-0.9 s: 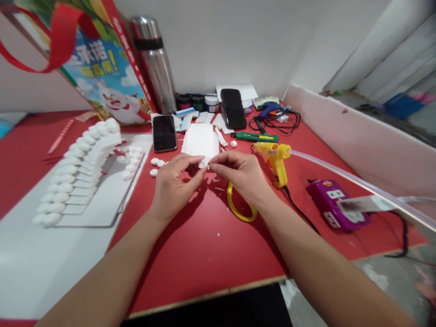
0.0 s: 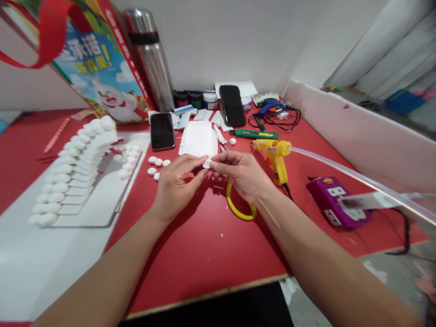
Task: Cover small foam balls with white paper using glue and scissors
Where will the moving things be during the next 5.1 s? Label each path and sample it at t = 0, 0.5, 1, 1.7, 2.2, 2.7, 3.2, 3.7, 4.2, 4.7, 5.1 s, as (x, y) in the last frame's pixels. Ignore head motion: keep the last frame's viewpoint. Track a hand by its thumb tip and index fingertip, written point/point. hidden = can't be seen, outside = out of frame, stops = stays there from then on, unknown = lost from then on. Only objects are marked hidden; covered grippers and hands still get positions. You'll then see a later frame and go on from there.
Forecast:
left hand: (207, 170)/(213, 160) (207, 170)/(214, 160) (207, 167)/(213, 158) (206, 165)/(207, 158) (206, 165)/(206, 160) (208, 168)/(209, 165) (206, 168)/(207, 165) (207, 170)/(207, 167) (205, 167)/(206, 165) stops
right hand: (209, 165)/(213, 164) (207, 166)/(213, 165) (204, 164)/(213, 161) (223, 148)/(227, 157) (214, 160)/(211, 159) (210, 164)/(208, 169) (208, 166)/(207, 169) (210, 166)/(209, 170) (219, 157)/(222, 162) (215, 153)/(218, 161) (214, 160)/(212, 156)

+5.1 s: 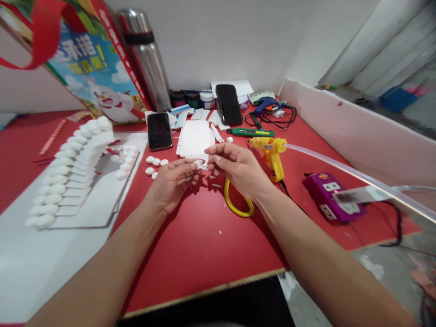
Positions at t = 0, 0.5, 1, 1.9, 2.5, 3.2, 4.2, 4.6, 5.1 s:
paper-wrapped white foam ball: (199, 163) (195, 163) (194, 160) (189, 157) (190, 158) (189, 158) (187, 157) stops
yellow hot glue gun: (271, 152) (271, 152) (270, 149) (233, 163) (231, 164) (232, 164) (232, 164) (233, 163) (280, 147)
left hand: (200, 163)/(200, 161) (198, 162)/(200, 159) (196, 160)/(199, 157) (193, 156)/(189, 153) (192, 158)/(190, 155) (192, 156)/(190, 154) (191, 157)/(188, 153) (186, 154)/(187, 151) (187, 155)/(189, 152)
right hand: (210, 157)/(208, 153) (250, 164)/(244, 158) (261, 165)/(275, 169) (220, 168)/(231, 186) (219, 171)/(228, 188) (220, 172)/(231, 191) (220, 172)/(232, 192) (221, 171)/(232, 190) (265, 151)/(271, 159)

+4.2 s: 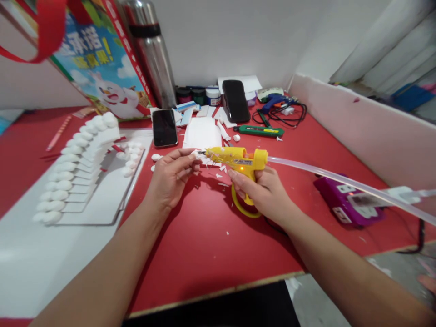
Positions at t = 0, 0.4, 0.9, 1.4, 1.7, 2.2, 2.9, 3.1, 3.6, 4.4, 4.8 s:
yellow hot glue gun: (243, 163) (244, 163) (292, 147) (291, 151) stops
left hand: (199, 155)/(195, 151) (194, 153)/(194, 150) (195, 154)/(197, 150) (194, 155)/(197, 152) (197, 155)/(200, 151) (198, 156)/(199, 152) (201, 159)/(203, 150) (202, 159)/(204, 153) (207, 158)/(205, 156) (204, 152)/(203, 162) (192, 147)/(191, 161)
right hand: (229, 172)/(241, 193) (230, 171)/(241, 191) (276, 150)/(281, 159) (280, 171)/(292, 164) (289, 190)/(279, 183) (230, 128)/(210, 147) (216, 140)/(200, 155) (216, 143)/(202, 161) (216, 147)/(204, 162) (222, 136)/(204, 157) (219, 140)/(205, 160)

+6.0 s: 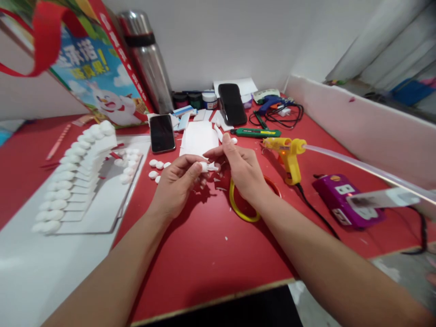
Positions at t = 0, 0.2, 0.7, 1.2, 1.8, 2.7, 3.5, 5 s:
paper-wrapped white foam ball: (205, 167) (204, 168) (194, 163) (197, 163) (201, 161) (202, 165) (204, 164) (208, 168)
left hand: (204, 163)/(205, 164) (201, 160)/(205, 166) (195, 153)/(197, 164) (199, 160)/(198, 159) (206, 168)/(202, 154) (206, 170)/(210, 161) (207, 167)/(207, 158) (210, 170)/(207, 161)
right hand: (225, 131)/(206, 158) (224, 132)/(205, 160) (223, 133)/(206, 163) (218, 134)/(208, 160) (202, 155)/(211, 161) (207, 162)/(208, 165) (211, 157)/(213, 162) (222, 219)/(238, 190)

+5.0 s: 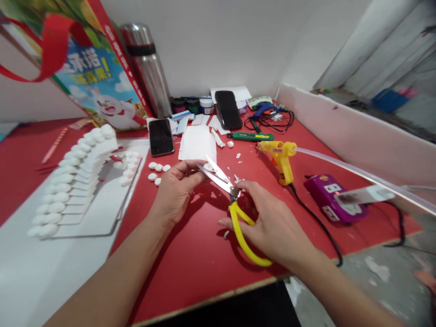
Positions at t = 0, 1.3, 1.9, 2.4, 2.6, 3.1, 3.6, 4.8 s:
scissors with yellow and red handles: (236, 196) (242, 192) (242, 187) (241, 189) (240, 189) (242, 190) (254, 178) (235, 192)
left hand: (209, 171)/(206, 162) (212, 173)/(205, 160) (205, 168)/(202, 162) (204, 171)/(205, 166) (204, 172)/(204, 167) (204, 173)/(206, 165) (207, 169)/(206, 160) (209, 173)/(207, 171)
right hand: (221, 218)/(236, 190) (231, 201)/(242, 189) (231, 204)/(242, 181) (228, 207)/(239, 183) (226, 211)/(239, 185) (237, 199)/(242, 187) (236, 197)/(247, 174) (217, 210)/(230, 187)

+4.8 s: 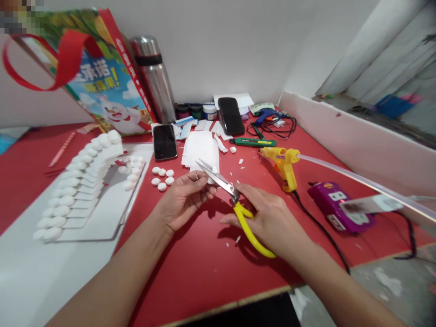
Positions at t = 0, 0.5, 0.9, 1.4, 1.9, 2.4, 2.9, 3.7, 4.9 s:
scissors with yellow and red handles: (237, 199) (253, 186) (250, 190) (240, 197) (238, 197) (243, 192) (241, 177) (239, 202) (239, 202)
left hand: (211, 179)/(209, 177) (211, 177)/(210, 167) (215, 177)/(211, 169) (218, 181)/(213, 172) (216, 182)/(209, 174) (216, 179)/(210, 171) (213, 181)/(214, 172) (210, 172)/(205, 167) (207, 172)/(205, 165)
right hand: (220, 217)/(232, 194) (236, 195)/(248, 184) (234, 204)/(245, 186) (221, 221)/(238, 187) (220, 214)/(237, 190) (231, 200)/(239, 188) (241, 181)/(247, 179) (207, 167)/(213, 174) (209, 164)/(214, 172)

